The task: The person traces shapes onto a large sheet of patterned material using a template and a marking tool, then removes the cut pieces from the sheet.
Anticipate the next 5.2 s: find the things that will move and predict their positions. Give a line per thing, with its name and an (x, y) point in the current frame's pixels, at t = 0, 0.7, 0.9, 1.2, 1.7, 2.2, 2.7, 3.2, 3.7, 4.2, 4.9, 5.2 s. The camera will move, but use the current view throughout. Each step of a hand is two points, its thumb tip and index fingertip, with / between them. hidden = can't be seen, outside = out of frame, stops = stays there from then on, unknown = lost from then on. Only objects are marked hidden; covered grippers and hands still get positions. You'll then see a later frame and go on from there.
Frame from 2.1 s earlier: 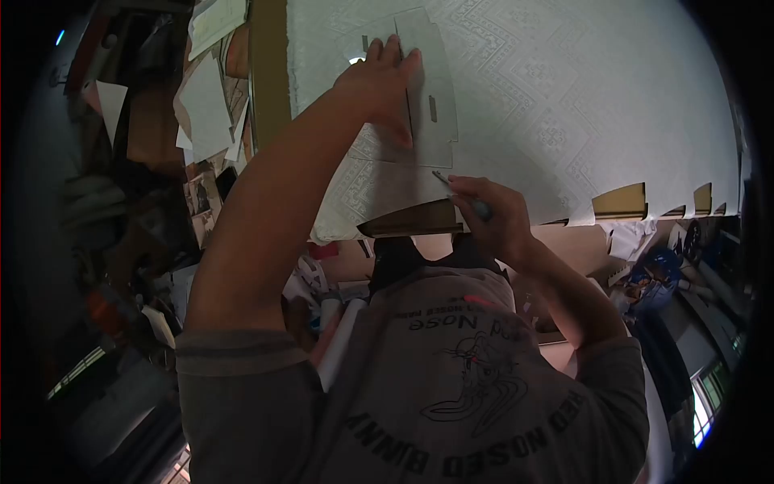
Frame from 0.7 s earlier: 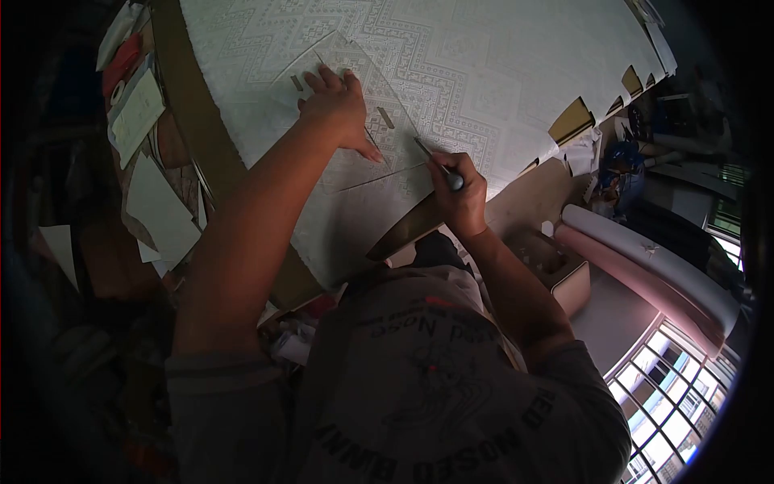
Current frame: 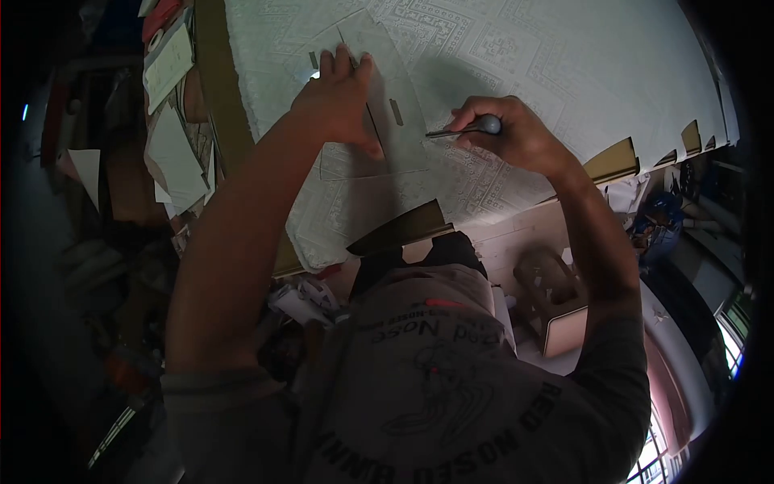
grey-handled craft knife: (467, 128) (456, 130) (460, 133) (468, 147) (453, 147) (450, 142) (400, 27) outside (403, 7) (396, 19) (382, 7) outside
left hand: (368, 154)/(362, 57) (369, 151)/(363, 57) (368, 151)/(365, 56) (366, 152)/(365, 56) (372, 154)/(363, 55) (376, 153)/(362, 55) (374, 153)/(360, 58) (368, 152)/(359, 62) (371, 147)/(362, 58) (372, 149)/(361, 57) (378, 112)/(373, 60) (370, 143)/(361, 57)
right hand: (461, 137)/(457, 126) (453, 144)/(450, 135) (455, 147)/(451, 137) (454, 158)/(458, 146) (441, 144)/(451, 140) (435, 138)/(447, 135) (386, 30)/(398, 24) (397, 7)/(394, 2) (401, 16)/(399, 11) (382, 21)/(394, 17) (369, 11)/(378, 5) outside

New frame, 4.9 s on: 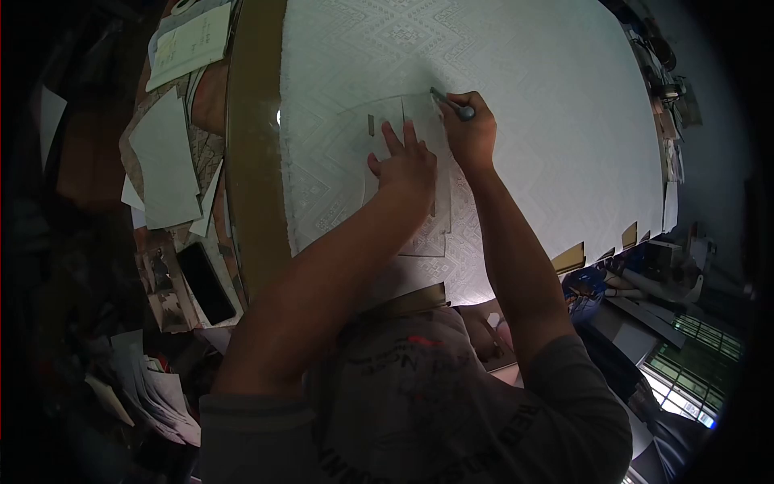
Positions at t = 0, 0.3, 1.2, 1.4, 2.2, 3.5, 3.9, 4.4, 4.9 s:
clear plastic template: (404, 173) (404, 173) (404, 173) (404, 173) (404, 173) (404, 173) (404, 173) (404, 177) (488, 198)
grey-handled craft knife: (453, 104) (458, 86) (359, 93) (347, 85) (328, 119) (502, 132) (504, 255) (502, 293) (546, 238)
left hand: (414, 197)/(420, 145) (404, 225)/(416, 142) (420, 171)/(409, 146) (424, 157)/(405, 134) (419, 181)/(417, 152) (431, 163)/(418, 140) (397, 230)/(412, 153) (407, 234)/(386, 187) (494, 246)/(481, 207)
right hand: (442, 103)/(449, 100) (457, 92)/(452, 87) (359, 103)/(354, 97) (354, 96)/(346, 92) (349, 122)/(336, 124) (504, 134)/(495, 121) (499, 256)/(494, 243) (490, 296)/(492, 284) (516, 261)/(533, 242)

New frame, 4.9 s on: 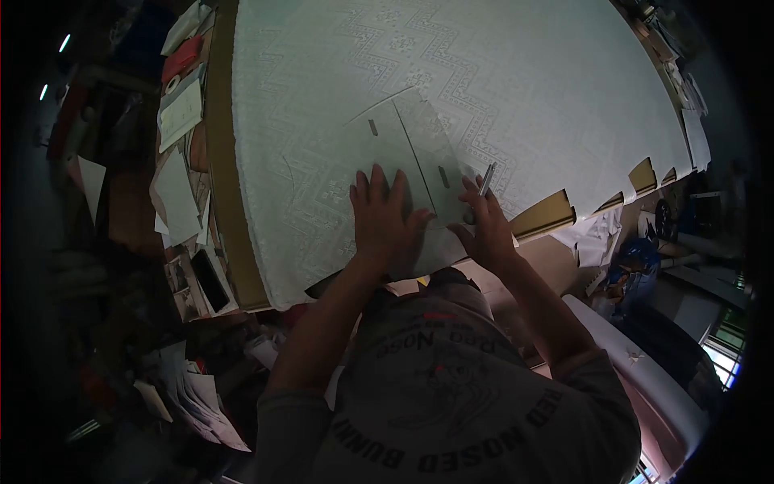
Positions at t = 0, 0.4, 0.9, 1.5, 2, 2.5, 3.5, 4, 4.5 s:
clear plastic template: (411, 167) (425, 157) (418, 160) (422, 159) (427, 162) stops
grey-handled craft knife: (483, 189) (481, 179) (492, 185) (514, 212) (513, 211) (502, 194) stops
cut piece of white patterned fabric: (339, 184) (329, 175) (320, 170) (264, 195) stops
left hand: (422, 211)/(392, 175) (331, 195)/(303, 183) (305, 159)/(291, 171) (377, 176)/(359, 143) (410, 179)/(397, 142) (406, 178)/(401, 142) (414, 183)/(399, 138) stops
right hand: (456, 223)/(463, 196) (459, 221)/(463, 192) (465, 218)/(471, 195) (490, 232)/(495, 217) (493, 237)/(497, 222) (479, 232)/(488, 207) stops

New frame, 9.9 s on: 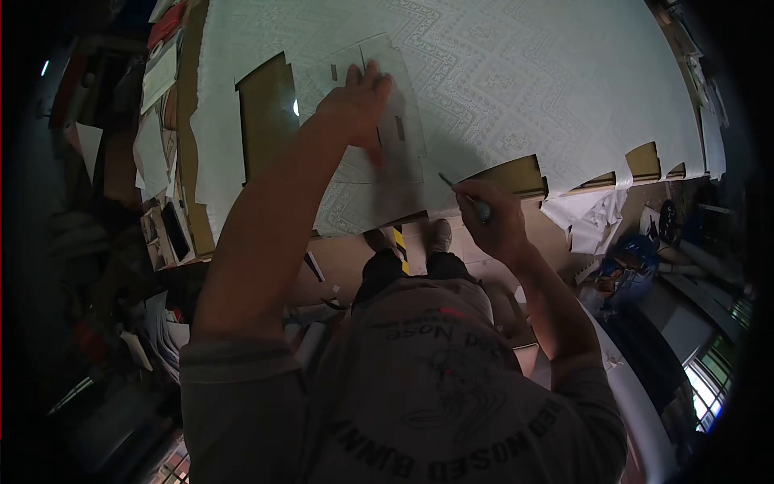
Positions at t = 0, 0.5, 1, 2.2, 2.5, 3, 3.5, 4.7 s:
grey-handled craft knife: (466, 196) (446, 180) (442, 181) (441, 206) (436, 199) (435, 190) (463, 172) (453, 153)
right hand: (456, 201)/(459, 186) (442, 192)/(440, 180) (440, 190)/(433, 181) (432, 202)/(440, 197) (427, 193)/(437, 193) (423, 187)/(431, 186) (451, 176)/(456, 164) (448, 162)/(446, 152)

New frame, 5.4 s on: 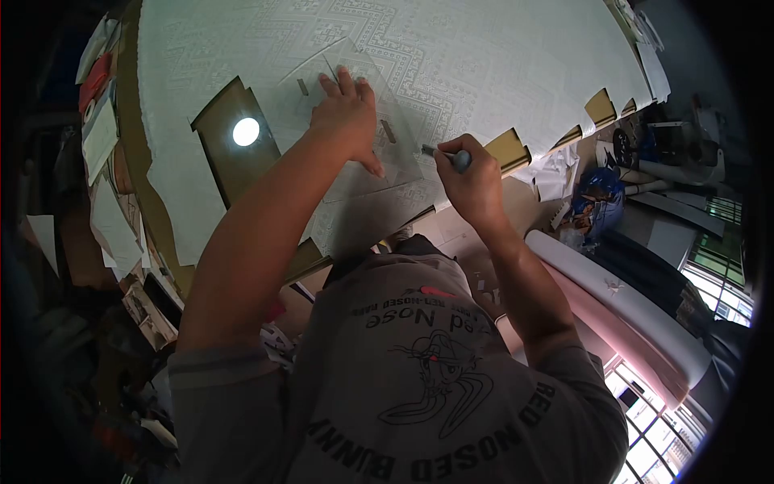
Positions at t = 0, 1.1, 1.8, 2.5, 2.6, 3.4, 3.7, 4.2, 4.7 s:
grey-handled craft knife: (447, 155) (388, 54) (381, 31) (385, 50) (380, 46) (372, 35) (360, 14) (272, 70) (261, 65)
left hand: (374, 172)/(358, 79) (378, 171)/(357, 83) (371, 166)/(356, 83) (369, 153)/(356, 78) (374, 159)/(358, 75) (370, 173)/(356, 84) (371, 168)/(356, 84) (368, 120)/(358, 93) (374, 100)/(359, 92)
right hand: (437, 155)/(443, 150) (376, 56)/(384, 51) (386, 40)/(380, 36) (371, 50)/(379, 45) (369, 46)/(378, 42) (364, 38)/(367, 33) (363, 19)/(357, 16) (278, 76)/(272, 72) (265, 71)/(257, 71)

